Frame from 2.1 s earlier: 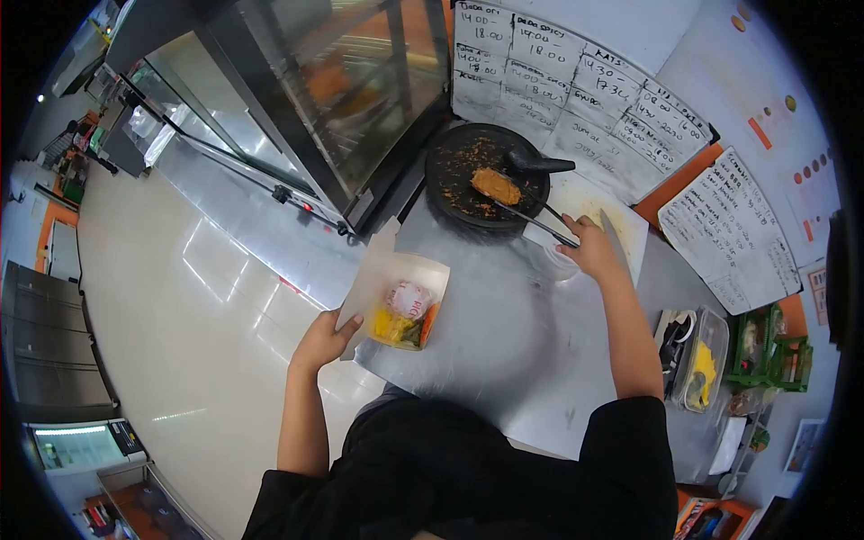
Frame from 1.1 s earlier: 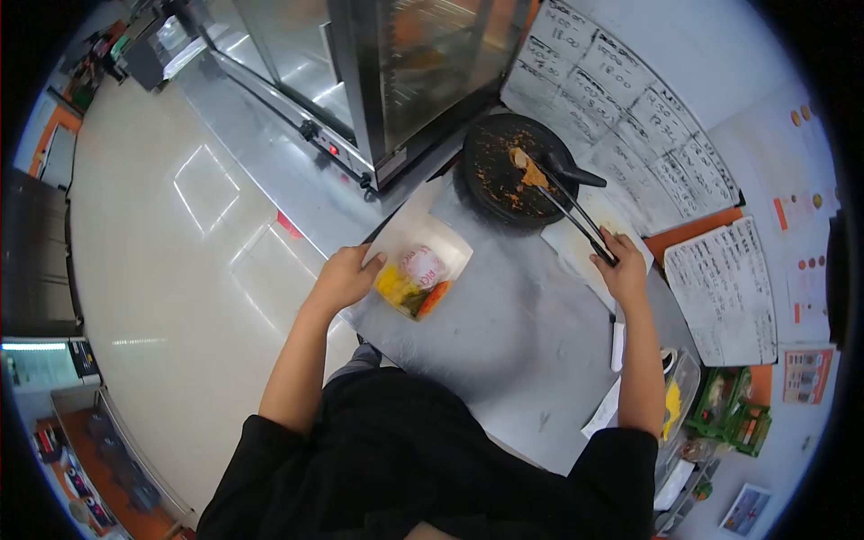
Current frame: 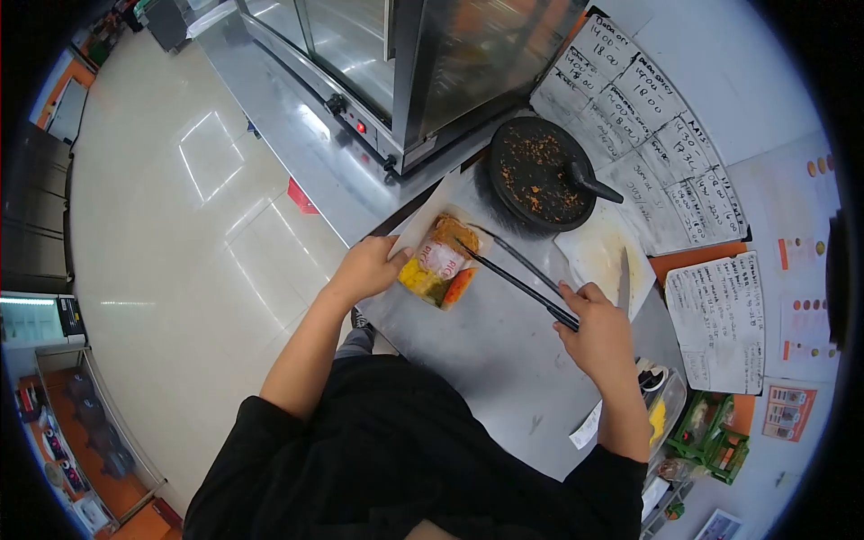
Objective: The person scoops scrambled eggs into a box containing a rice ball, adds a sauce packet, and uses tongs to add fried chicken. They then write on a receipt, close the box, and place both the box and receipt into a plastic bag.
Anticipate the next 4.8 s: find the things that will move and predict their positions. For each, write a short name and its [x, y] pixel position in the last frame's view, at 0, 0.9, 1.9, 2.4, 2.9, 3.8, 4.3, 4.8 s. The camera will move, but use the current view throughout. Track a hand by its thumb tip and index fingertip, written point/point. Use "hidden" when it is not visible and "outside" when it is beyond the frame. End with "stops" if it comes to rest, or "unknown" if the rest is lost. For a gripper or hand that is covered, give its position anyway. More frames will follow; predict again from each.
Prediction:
red cardboard takeaway box: [437, 258] [434, 252] [574, 390] stops
fried chicken piece: [456, 235] [453, 233] [587, 390] stops
black tongs: [524, 277] [533, 206] stops
left hand: [410, 253]/[400, 248] [406, 299]/[381, 265] [466, 417]/[463, 380] [546, 475]/[561, 462] [570, 452]/[583, 440] stops
right hand: [559, 330]/[563, 285] [525, 258]/[525, 237] [440, 503]/[422, 505] [599, 463]/[602, 465] [602, 441]/[606, 441] [592, 432]/[598, 437] stops

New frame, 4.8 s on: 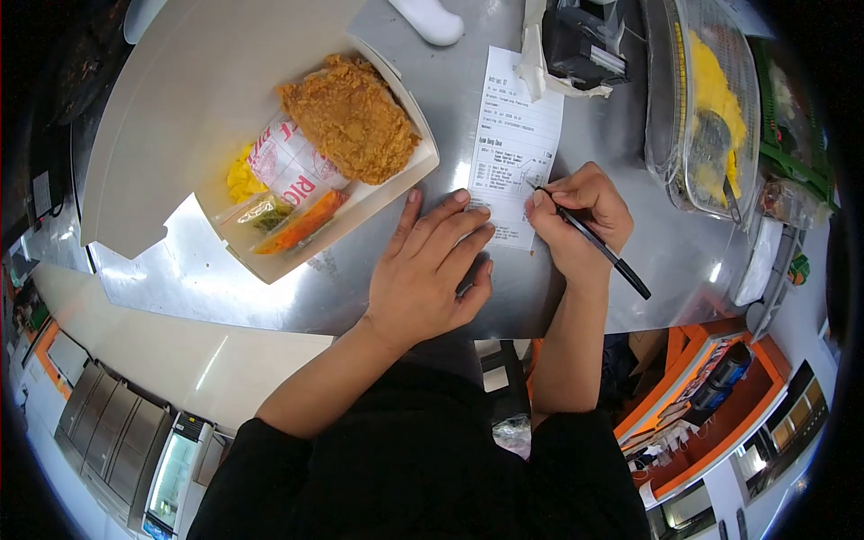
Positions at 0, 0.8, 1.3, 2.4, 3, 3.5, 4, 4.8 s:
red cardboard takeaway box: [308, 157] [308, 157] [308, 157] [308, 157] [315, 213] [310, 220] [323, 237] [320, 249]
fried chicken piece: [348, 119] [348, 119] [348, 119] [348, 119] [363, 193] [375, 246] hidden hidden
black pen: [594, 242] [592, 243] [593, 245] [572, 301] stops
right hand: [535, 197]/[564, 206] [530, 204]/[559, 211] [531, 205]/[560, 213] [612, 237]/[662, 181] [330, 261]/[384, 172] [347, 223]/[400, 195] [392, 218]/[407, 202] [386, 326]/[334, 262]

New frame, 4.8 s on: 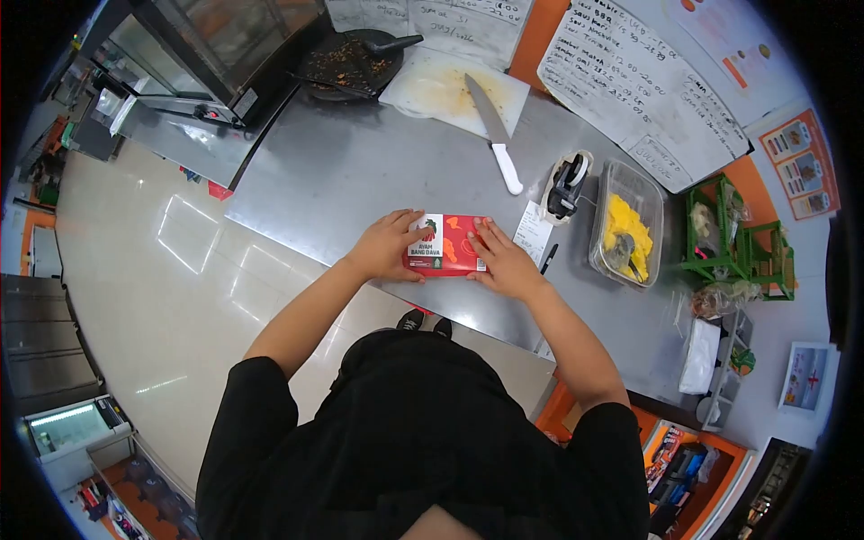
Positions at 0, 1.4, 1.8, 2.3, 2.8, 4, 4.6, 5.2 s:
red cardboard takeaway box: [447, 244] [457, 243] [454, 244] [445, 226] [451, 228] [462, 243] stops
clear plastic bag: hidden hidden hidden hidden hidden [706, 357] [746, 392] [697, 400]
left hand: [422, 278]/[433, 231] [450, 279]/[465, 247] [449, 278]/[464, 247] [446, 264]/[453, 245] [449, 266]/[456, 256] [564, 319]/[569, 306] [655, 374]/[657, 359] [693, 369]/[690, 366]
right hand: [471, 275]/[471, 234] [582, 184]/[575, 191] [561, 209]/[563, 214] [457, 257]/[470, 244] [458, 263]/[476, 251] [693, 360]/[698, 360] [761, 403]/[759, 394] [713, 416]/[710, 408]

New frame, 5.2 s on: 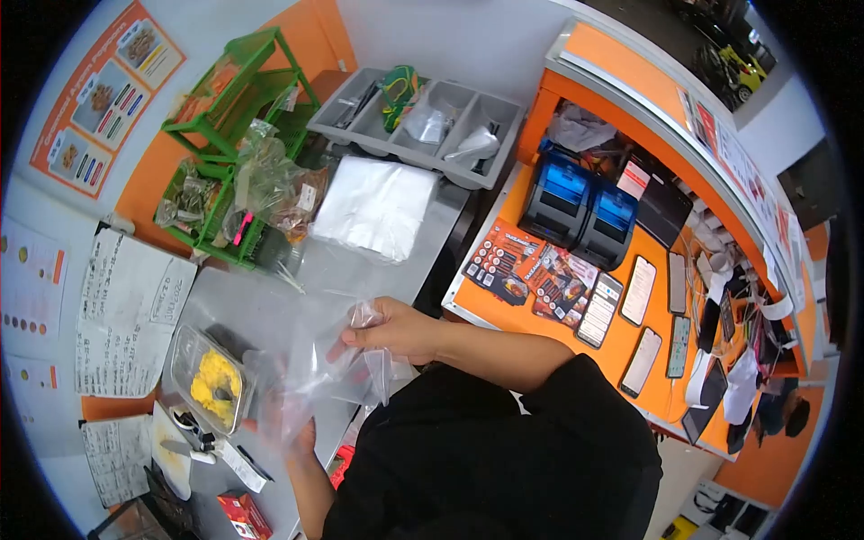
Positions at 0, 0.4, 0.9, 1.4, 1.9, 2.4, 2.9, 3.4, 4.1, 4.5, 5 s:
clear plastic bag: [319, 371] [347, 360] [372, 359] [352, 413] [374, 393] [487, 375] [471, 335] [472, 292] [424, 333] [423, 297] [405, 336]
left hand: [255, 420]/[278, 381] [279, 438]/[339, 365] [316, 403]/[318, 389] [299, 380]/[302, 366] [315, 367]/[326, 351] [465, 330]/[471, 329] [419, 328]/[407, 341] [377, 321]/[377, 336] [331, 361]/[359, 377] [407, 344]/[368, 322] [330, 399]/[319, 372]
right hand: [343, 337]/[334, 336] [376, 293]/[374, 301] [428, 313]/[434, 295] [654, 249]/[656, 238] [642, 226]/[648, 204] [486, 355]/[486, 335] [510, 296]/[500, 296] [529, 250]/[537, 241] [485, 297]/[494, 253] [482, 297]/[470, 283] [514, 279]/[492, 269]

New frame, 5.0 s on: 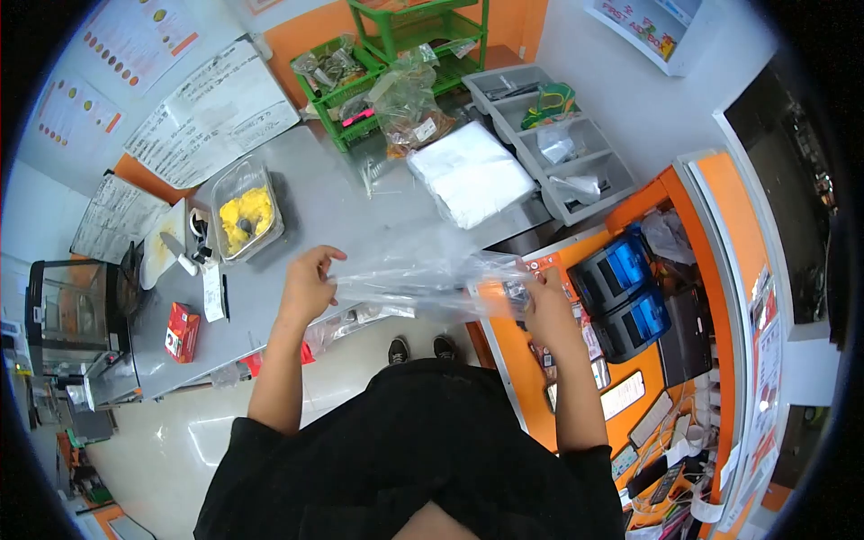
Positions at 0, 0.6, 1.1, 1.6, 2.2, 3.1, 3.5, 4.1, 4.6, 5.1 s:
clear plastic bag: [425, 277] [385, 336] [264, 422] [181, 379] [134, 372] [227, 310] [302, 267] [312, 264] [302, 268] [252, 296]
white napkin packet: [576, 186] [576, 186] [576, 186] [576, 186] [576, 186] [576, 186] [576, 186] [576, 181] [479, 126] hidden
left hand: [333, 280]/[342, 255] [337, 362]/[339, 341] [250, 446]/[247, 424] [188, 417]/[184, 410] [130, 401]/[123, 387] [206, 336]/[204, 318] [270, 301]/[262, 282] [280, 300]/[268, 288] [267, 306]/[261, 293] [243, 330]/[228, 313]
right hand: [535, 300]/[525, 280] [447, 265]/[439, 255] [295, 402]/[278, 398] [178, 337]/[178, 341] [147, 369]/[139, 357] [256, 311]/[259, 276] [339, 225]/[334, 218] [579, 193]/[585, 187] [488, 133]/[488, 120] [268, 319]/[265, 299]

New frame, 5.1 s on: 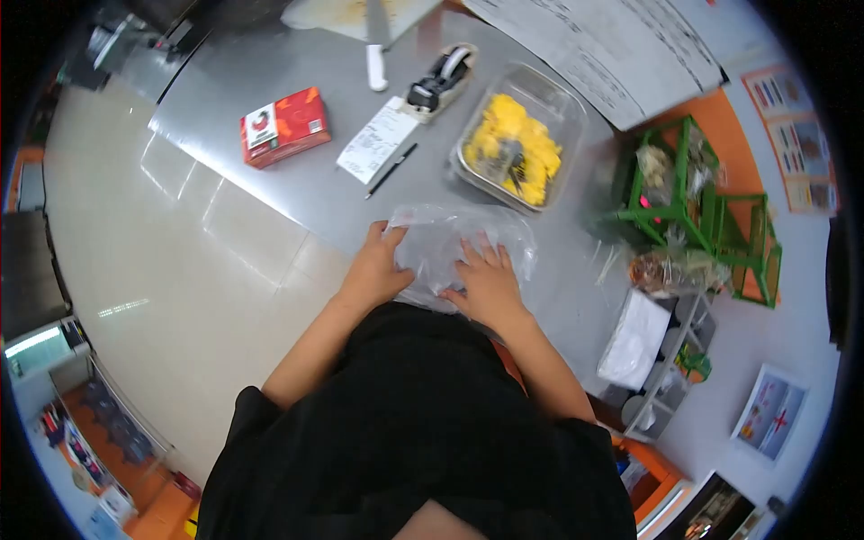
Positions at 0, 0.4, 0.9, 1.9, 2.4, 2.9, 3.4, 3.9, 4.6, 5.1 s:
red cardboard takeaway box: [285, 127] [285, 127] [288, 168] [386, 240] [386, 240] [386, 236] [402, 233] [413, 233] [400, 225] [409, 239]
white paper receipt: [377, 140] [377, 140] [377, 140] [378, 129] [368, 160] [377, 228] [397, 235] [430, 233] [405, 225] [403, 239]
clear plastic bag: [456, 251] [388, 244] [375, 239] [355, 243] [372, 246] [385, 244] [413, 242] [420, 237] [421, 228] [415, 240]
left hand: [404, 267]/[404, 224] [363, 280]/[356, 228] [347, 268]/[332, 216] [334, 268]/[326, 232] [331, 249]/[320, 221] [336, 244]/[327, 217] [379, 252]/[376, 224] [424, 252]/[421, 218] [325, 238]/[322, 192] [419, 255]/[429, 186]
right hand: [448, 294]/[460, 266] [306, 173]/[298, 134] [311, 204]/[294, 131] [350, 159]/[366, 141] [372, 193]/[339, 173] [424, 258]/[405, 240] [463, 250]/[456, 227] [500, 242]/[493, 203] [542, 215]/[559, 159] [414, 249]/[429, 171]

